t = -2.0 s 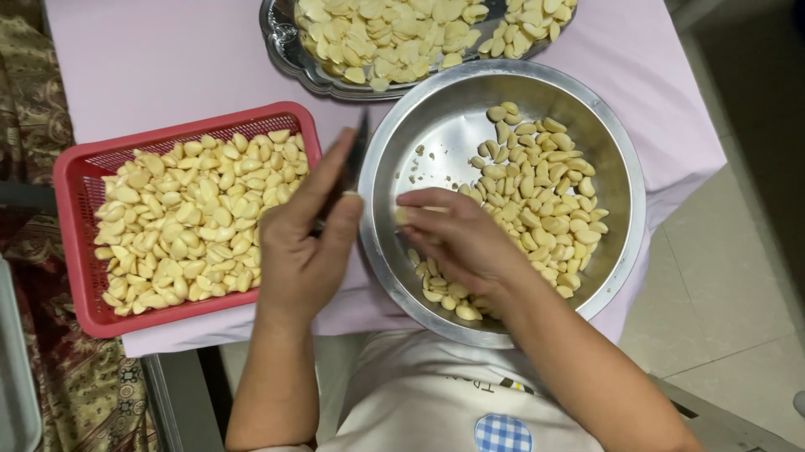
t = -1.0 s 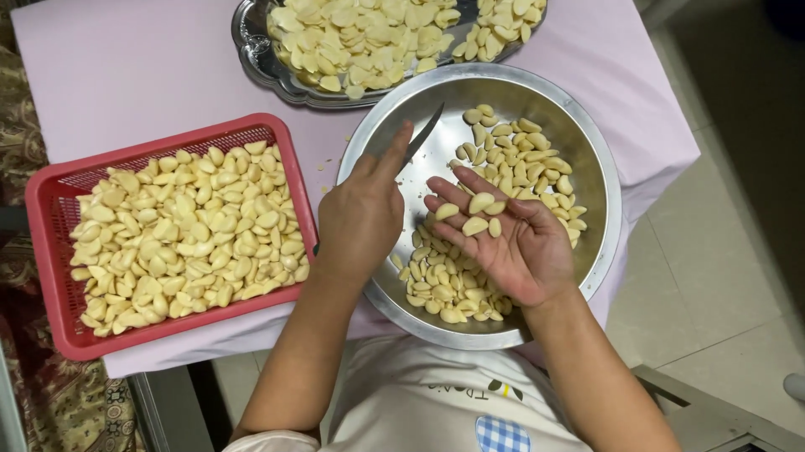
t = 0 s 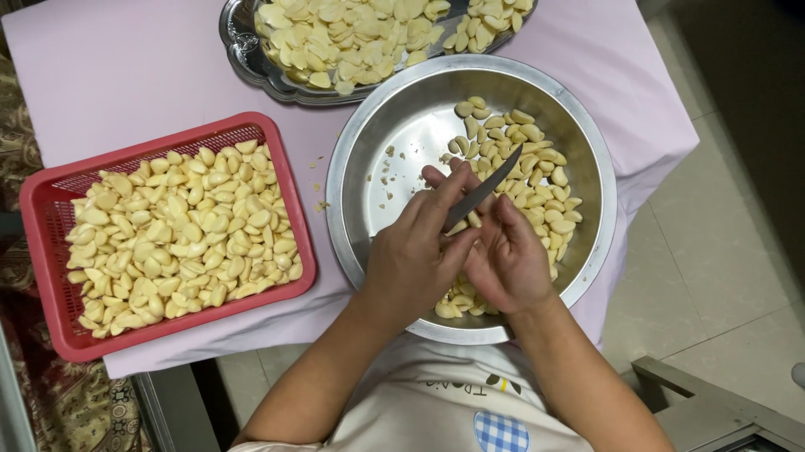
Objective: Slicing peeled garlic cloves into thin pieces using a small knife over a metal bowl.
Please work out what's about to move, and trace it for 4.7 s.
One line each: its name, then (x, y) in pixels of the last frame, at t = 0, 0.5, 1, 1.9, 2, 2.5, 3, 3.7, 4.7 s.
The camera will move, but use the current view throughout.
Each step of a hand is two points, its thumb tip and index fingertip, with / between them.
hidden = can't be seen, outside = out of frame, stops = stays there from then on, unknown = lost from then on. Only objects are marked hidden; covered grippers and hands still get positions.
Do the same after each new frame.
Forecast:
small knife with green handle: (449, 217) (433, 204) (418, 205) (452, 209) (451, 209) (416, 213) (259, 215) (367, 175) (426, 207)
handful of peeled garlic cloves: (473, 218) (457, 230) (464, 225) (488, 224) (487, 224) (461, 220) hidden hidden hidden
few peeled garlic cloves: hidden hidden hidden hidden hidden hidden hidden (417, 249) (441, 217)
left hand: (474, 234)/(465, 167) (442, 219)/(422, 148) (437, 220)/(417, 151) (465, 225)/(460, 157) (463, 226)/(461, 158) (427, 223)/(438, 174) (266, 227)/(248, 174) (366, 195)/(377, 134) (427, 223)/(443, 174)
right hand: (500, 196)/(452, 163) (473, 211)/(445, 185) (452, 221)/(460, 204) (468, 221)/(468, 204) (470, 222)/(469, 205) (431, 222)/(431, 204) (246, 209)/(227, 185) (412, 255)/(412, 246) (441, 215)/(436, 207)

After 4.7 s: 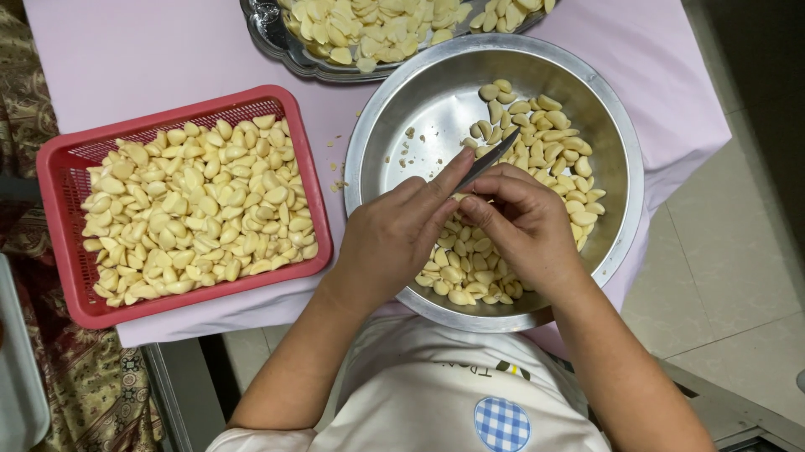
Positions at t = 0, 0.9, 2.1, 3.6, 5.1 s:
small knife with green handle: (450, 188) (383, 152) (405, 169) (429, 195) (417, 186)
few peeled garlic cloves: (463, 201) hidden (460, 174) (478, 208) (477, 205)
left hand: (451, 205)/(471, 155) (390, 158)/(416, 105) (419, 176)/(422, 117) (446, 203)/(446, 141) (455, 199)/(427, 129)
right hand: (463, 199)/(459, 190) (440, 212)/(445, 195) (465, 168)/(455, 175) (488, 213)/(475, 199) (466, 209)/(464, 178)

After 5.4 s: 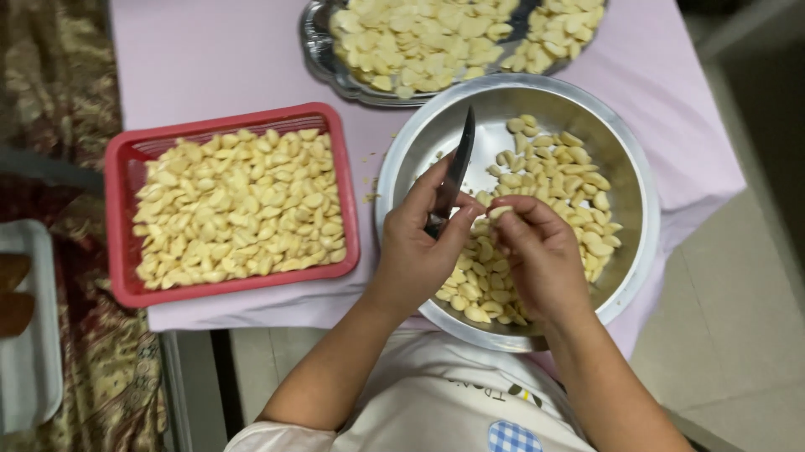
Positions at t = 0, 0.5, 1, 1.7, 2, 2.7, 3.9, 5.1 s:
small knife with green handle: (445, 198) (241, 236) (391, 185) (388, 184) (388, 189) (431, 214) (478, 232) (477, 230)
few peeled garlic cloves: hidden hidden hidden (478, 205) (484, 219) (500, 256) (498, 243) (493, 237)
left hand: (473, 208)/(455, 153) (297, 222)/(235, 177) (417, 191)/(405, 148) (415, 185)/(417, 171) (417, 190)/(416, 178) (447, 216)/(440, 159) (484, 244)/(497, 195) (476, 244)/(489, 200)
right hand: (504, 216)/(498, 203) (260, 182)/(244, 158) (439, 241)/(434, 226) (486, 188)/(467, 191) (468, 301)/(454, 277) (491, 272)/(485, 247) (502, 248)/(497, 233) (499, 240)/(498, 224)

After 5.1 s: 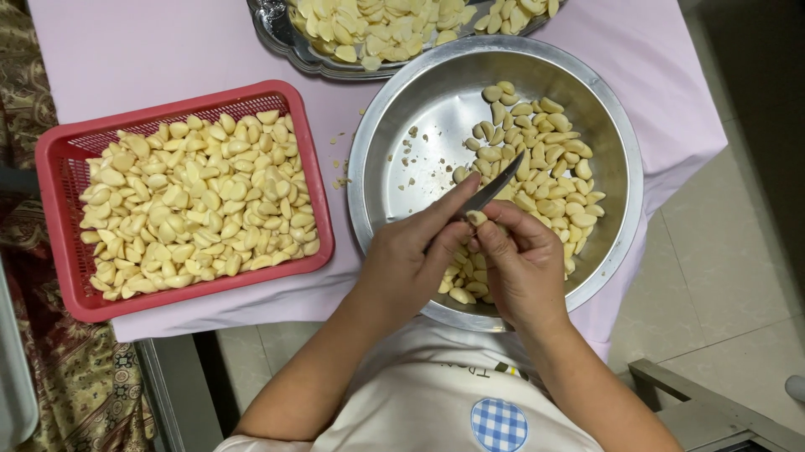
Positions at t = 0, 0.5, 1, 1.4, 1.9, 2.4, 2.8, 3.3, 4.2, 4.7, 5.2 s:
small knife with green handle: (458, 215) (472, 220) (466, 228) (467, 221) (460, 201) (404, 156) (335, 168) (412, 190) (459, 216) (459, 213) (453, 209)
few peeled garlic cloves: (477, 218) (487, 193) (489, 194) (487, 196) (482, 195) (456, 201) hidden hidden hidden hidden hidden
peeled garlic clove: hidden hidden hidden hidden hidden hidden hidden (441, 282) (477, 221) (477, 215) (472, 211)
left hand: (457, 230)/(469, 182) (463, 234)/(485, 194) (466, 238)/(482, 185) (471, 230)/(485, 179) (461, 211)/(472, 180) (417, 158)/(421, 113) (343, 172)/(308, 113) (417, 199)/(413, 143) (448, 222)/(473, 189) (465, 222)/(477, 175) (458, 219)/(466, 171)
right hand: (482, 222)/(481, 205) (496, 206)/(495, 184) (496, 203)/(494, 184) (490, 205)/(492, 193) (489, 204)/(488, 187) (471, 179)/(455, 166) (356, 178)/(346, 179) (445, 290)/(434, 273) (483, 226)/(485, 191) (478, 220)/(486, 178) (475, 218)/(485, 175)

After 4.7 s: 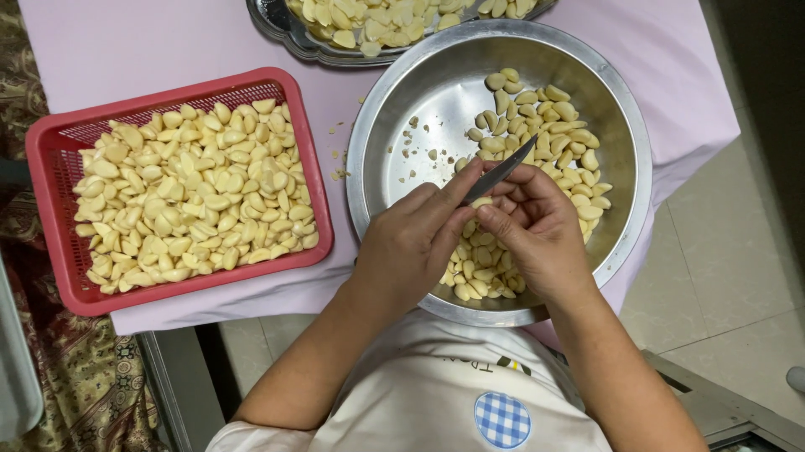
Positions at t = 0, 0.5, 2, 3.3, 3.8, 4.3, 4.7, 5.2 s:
small knife with green handle: (463, 201) (456, 197) (403, 160) (406, 177) (460, 210) (457, 207) (458, 210) (412, 172)
few peeled garlic cloves: hidden hidden hidden (469, 233) (478, 215) (476, 216) (478, 220) (468, 234)
left hand: (469, 210)/(481, 162) (461, 207)/(470, 158) (420, 166)/(427, 117) (423, 180)/(431, 131) (462, 224)/(476, 179) (463, 221)/(472, 170) (462, 219)/(477, 174) (431, 175)/(447, 138)
right hand: (481, 209)/(490, 165) (478, 207)/(489, 163) (435, 282)/(433, 264) (482, 231)/(465, 214) (486, 218)/(474, 198) (481, 215)/(465, 198) (480, 214)/(462, 199) (431, 244)/(426, 237)

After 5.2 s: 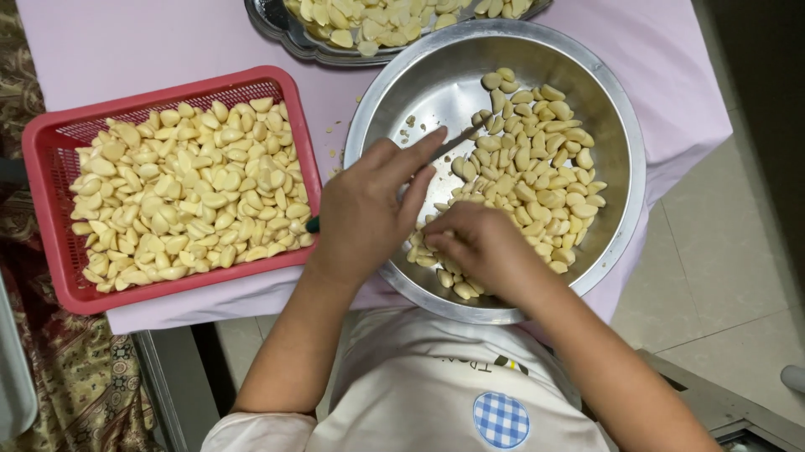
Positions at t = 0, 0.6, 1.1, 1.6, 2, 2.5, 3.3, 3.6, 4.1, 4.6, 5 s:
small knife with green handle: (409, 169) (412, 173) (460, 206) (453, 202) (456, 206) (344, 184) (390, 158) (391, 162) (426, 177) (425, 182) (293, 144)
few peeled garlic cloves: (465, 232) (453, 249) (491, 206) (492, 202) (491, 203) hidden hidden hidden hidden hidden hidden
small peeled garlic clove: hidden hidden hidden hidden hidden hidden hidden (505, 157) (465, 178) (453, 183) hidden
left hand: (427, 172)/(443, 135) (420, 180)/(430, 121) (461, 224)/(479, 173) (459, 213)/(478, 169) (461, 214)/(483, 171) (352, 197)/(351, 146) (396, 166)/(421, 112) (408, 166)/(417, 114) (450, 184)/(444, 112) (440, 192)/(438, 121) (304, 160)/(285, 102)
right hand: (428, 241)/(423, 235) (434, 259)/(426, 251) (479, 204)/(474, 199) (476, 199)/(472, 197) (473, 200)/(469, 195) (325, 189)/(310, 183) (508, 170)/(510, 159) (511, 164)/(502, 145) (472, 183)/(474, 143) (459, 196)/(468, 155) (487, 188)/(477, 169)

